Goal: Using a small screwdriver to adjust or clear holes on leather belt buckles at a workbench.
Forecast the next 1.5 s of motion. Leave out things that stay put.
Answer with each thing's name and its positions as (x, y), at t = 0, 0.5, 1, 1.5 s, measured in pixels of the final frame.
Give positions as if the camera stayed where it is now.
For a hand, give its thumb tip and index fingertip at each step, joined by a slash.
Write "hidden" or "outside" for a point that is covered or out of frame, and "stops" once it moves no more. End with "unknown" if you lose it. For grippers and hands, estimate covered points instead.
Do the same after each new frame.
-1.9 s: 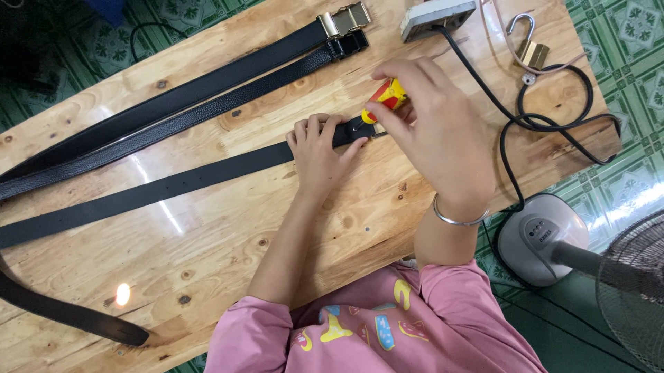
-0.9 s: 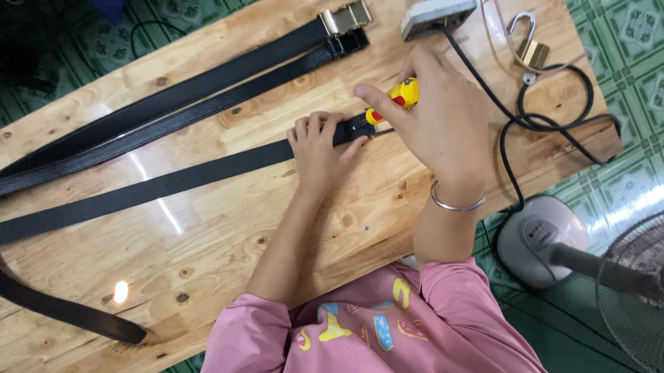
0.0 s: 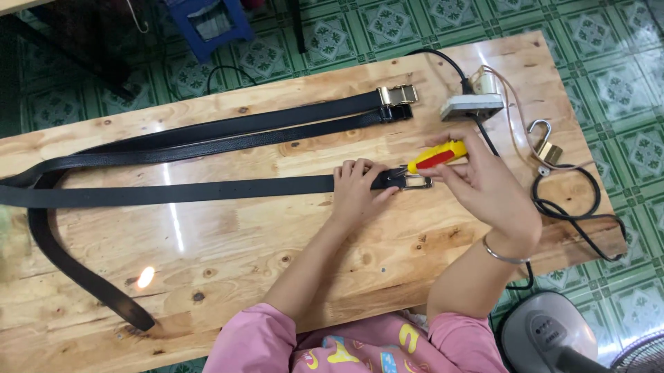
right hand: (440, 167)/(438, 138) (433, 170)/(435, 135) (427, 162)/(430, 128) (408, 154)/(426, 130)

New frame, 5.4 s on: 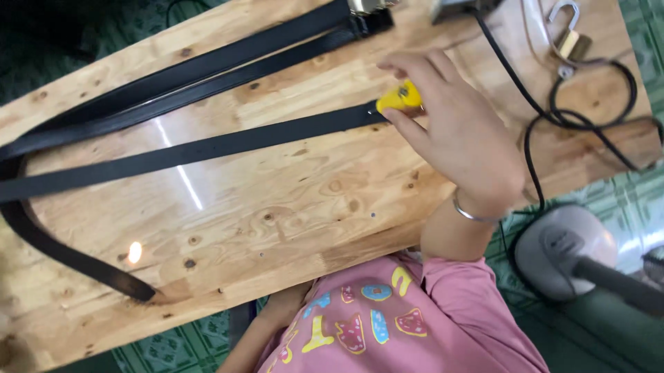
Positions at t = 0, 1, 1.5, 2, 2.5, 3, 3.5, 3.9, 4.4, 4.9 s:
yellow and red screwdriver: (398, 99) (390, 105) (402, 96) (418, 92) (402, 98) (391, 112) (388, 103) (388, 100) (390, 105) (408, 107)
right hand: (387, 110)/(380, 68) (389, 115)/(377, 80) (403, 103)/(393, 70) (417, 99)/(414, 63) (393, 109)/(393, 62) (391, 128)/(390, 93) (394, 120)/(387, 63) (383, 108)/(387, 79) (392, 122)/(400, 78) (399, 112)/(404, 91)

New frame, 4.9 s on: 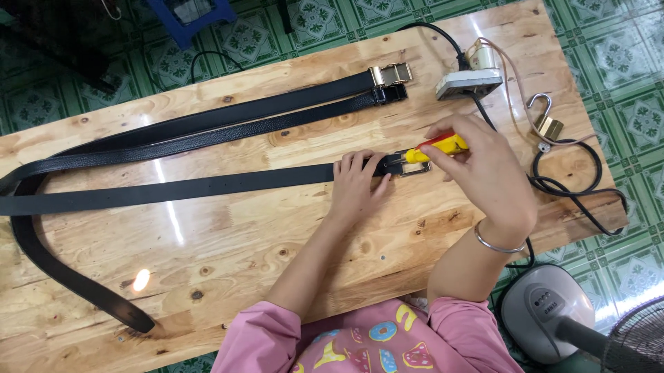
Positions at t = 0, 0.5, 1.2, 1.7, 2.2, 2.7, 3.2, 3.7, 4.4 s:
yellow and red screwdriver: (432, 149) (430, 149) (428, 141) (423, 153) (415, 151) (412, 151) stops
right hand: (424, 153)/(428, 136) (446, 155)/(442, 123) (418, 141)/(420, 130) (419, 160)/(414, 142) (413, 160)/(421, 128) (427, 158)/(418, 128) (414, 162)/(415, 121) (401, 141)/(412, 128) (410, 156)/(418, 131)

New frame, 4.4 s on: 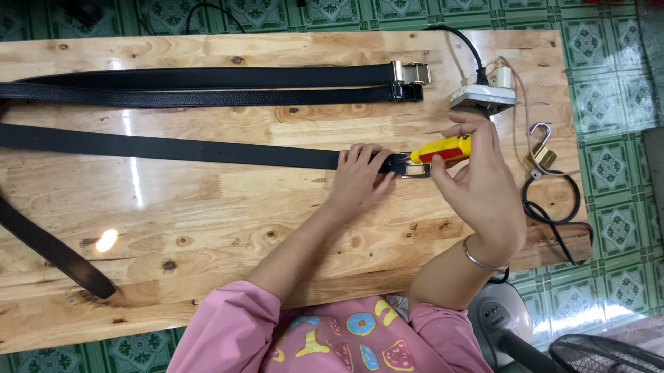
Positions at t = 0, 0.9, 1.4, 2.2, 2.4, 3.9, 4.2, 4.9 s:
yellow and red screwdriver: (438, 151) (449, 151) (454, 147) stops
left hand: (393, 174)/(391, 152) outside outside outside outside outside outside outside
right hand: (438, 158)/(451, 134) (452, 159)/(465, 116) (455, 151)/(470, 106) (457, 158)/(457, 118) (460, 150)/(455, 123) (454, 163)/(455, 122) (456, 163)/(456, 122) (473, 156)/(471, 117)

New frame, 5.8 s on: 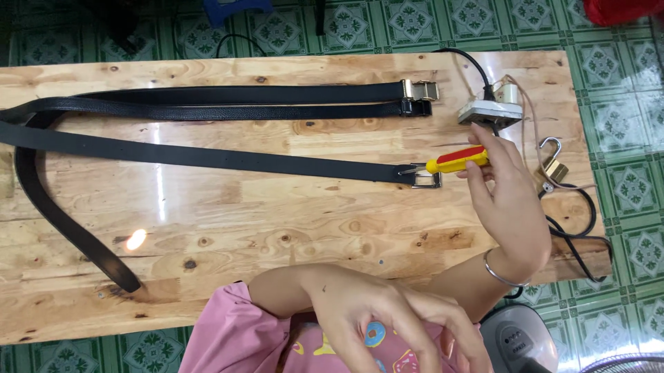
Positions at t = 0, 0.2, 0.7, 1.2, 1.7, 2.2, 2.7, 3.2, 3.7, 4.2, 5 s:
yellow and red screwdriver: (453, 161) (453, 159) (448, 157) (443, 156) (443, 154) (448, 156) (448, 158) (446, 153) (441, 155) (440, 158) (451, 156)
left hand: outside outside outside outside (395, 367)/outside (394, 372)/outside outside outside outside outside outside
right hand: (473, 163)/(471, 128) (464, 159)/(463, 126) (463, 164)/(457, 126) (445, 157)/(451, 120) (450, 156)/(446, 129) (455, 159)/(449, 129) (449, 154)/(448, 139) (453, 159)/(450, 130) (452, 163)/(446, 128) (453, 166)/(448, 124) (460, 163)/(457, 126)

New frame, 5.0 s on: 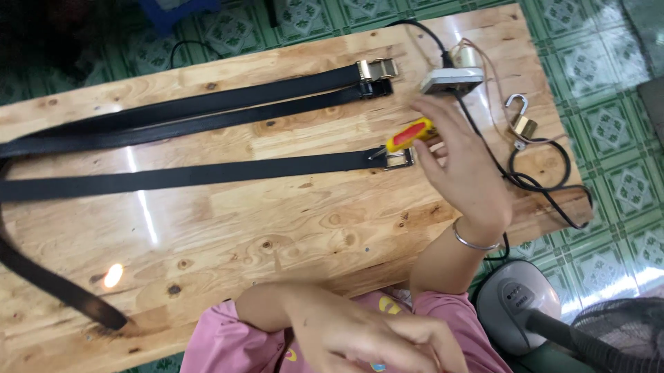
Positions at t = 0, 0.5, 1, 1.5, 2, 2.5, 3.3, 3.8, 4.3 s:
left hand: outside outside/(392, 370) outside/(406, 363) outside/(394, 360) outside/(393, 359) outside/(391, 359) outside outside (411, 305)/(401, 301)
right hand: (417, 141)/(407, 103) (421, 143)/(415, 106) (416, 136)/(408, 112) (419, 142)/(414, 105) (418, 139)/(410, 102) (423, 147)/(411, 111) (392, 139)/(391, 124) (408, 149)/(404, 121) (419, 142)/(409, 110)

